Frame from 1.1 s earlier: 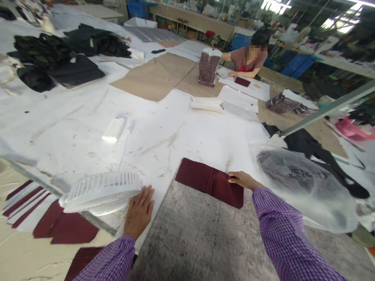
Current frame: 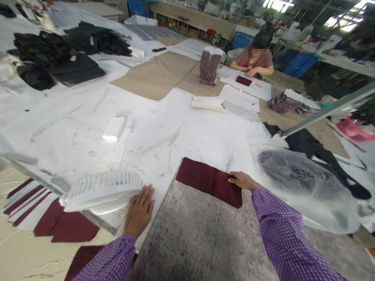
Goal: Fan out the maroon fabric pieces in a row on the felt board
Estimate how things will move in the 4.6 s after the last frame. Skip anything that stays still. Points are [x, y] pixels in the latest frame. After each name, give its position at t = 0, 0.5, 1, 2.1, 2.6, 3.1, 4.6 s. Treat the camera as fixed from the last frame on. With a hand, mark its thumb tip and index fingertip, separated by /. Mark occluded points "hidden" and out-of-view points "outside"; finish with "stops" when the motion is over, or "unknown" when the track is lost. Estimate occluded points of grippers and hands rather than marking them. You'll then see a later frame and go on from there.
right hand: [228, 179]/[230, 179] [225, 175]/[221, 169] [216, 172]/[213, 169] [230, 178]/[231, 179] [228, 178]/[229, 179] stops

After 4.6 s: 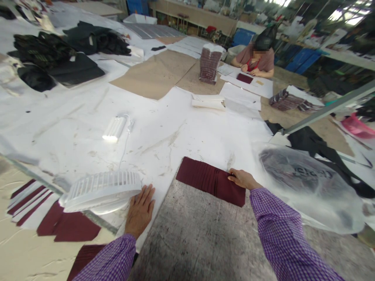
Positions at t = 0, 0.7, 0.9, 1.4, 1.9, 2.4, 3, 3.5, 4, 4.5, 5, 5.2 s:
right hand: [228, 177]/[230, 175] [240, 182]/[240, 177] [242, 183]/[242, 181] [243, 181]/[241, 181] [246, 181]/[246, 179] [231, 177]/[227, 173] [219, 184]/[215, 185] [215, 182]/[214, 185] [222, 186]/[213, 187] [215, 182]/[212, 183] [212, 181]/[214, 185] [213, 180]/[214, 185]

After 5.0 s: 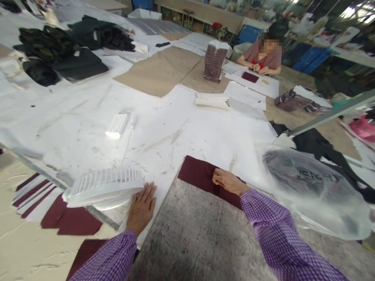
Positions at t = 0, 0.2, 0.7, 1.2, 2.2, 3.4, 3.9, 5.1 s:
right hand: [215, 181]/[216, 185] [216, 180]/[216, 185] [218, 180]/[214, 181] [231, 190]/[228, 188] [231, 177]/[231, 170] [228, 172]/[226, 173] [226, 172]/[225, 173] [222, 188]/[220, 186]

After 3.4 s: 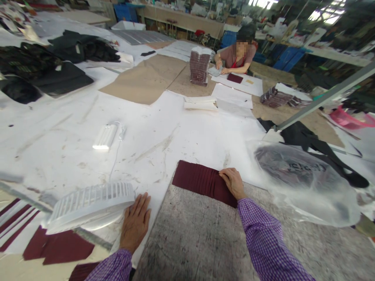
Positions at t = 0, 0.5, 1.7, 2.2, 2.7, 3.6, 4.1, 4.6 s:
right hand: [221, 173]/[220, 174] [220, 173]/[218, 174] [217, 191]/[215, 188] [213, 196]/[214, 189] [217, 198]/[213, 189] [218, 196]/[217, 190] [234, 179]/[237, 178] [236, 180]/[238, 179]

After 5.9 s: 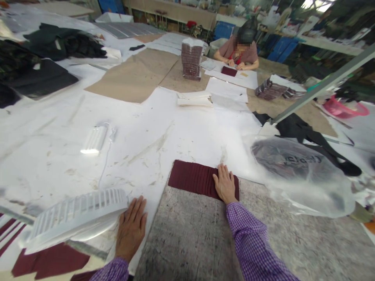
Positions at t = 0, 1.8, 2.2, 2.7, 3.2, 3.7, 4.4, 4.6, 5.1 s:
left hand: [145, 216]/[145, 200] [142, 217]/[144, 202] [144, 220]/[143, 204] [144, 220]/[143, 204] [144, 220]/[144, 204] [178, 215]/[178, 204] [215, 191]/[210, 187] stops
right hand: [215, 174]/[219, 165] [190, 211]/[192, 203] [222, 207]/[223, 202] [221, 207]/[222, 202] [221, 206]/[220, 200] [220, 205]/[219, 201] [225, 202]/[225, 202] [220, 203]/[224, 197] [233, 201]/[231, 198]

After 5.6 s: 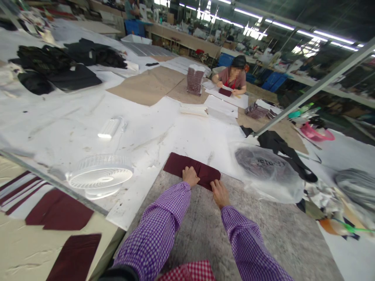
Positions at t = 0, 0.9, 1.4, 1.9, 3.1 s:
right hand: [213, 187]/[212, 186] [216, 186]/[212, 184] [217, 190]/[211, 187] [217, 189]/[211, 186] [201, 174]/[201, 167]

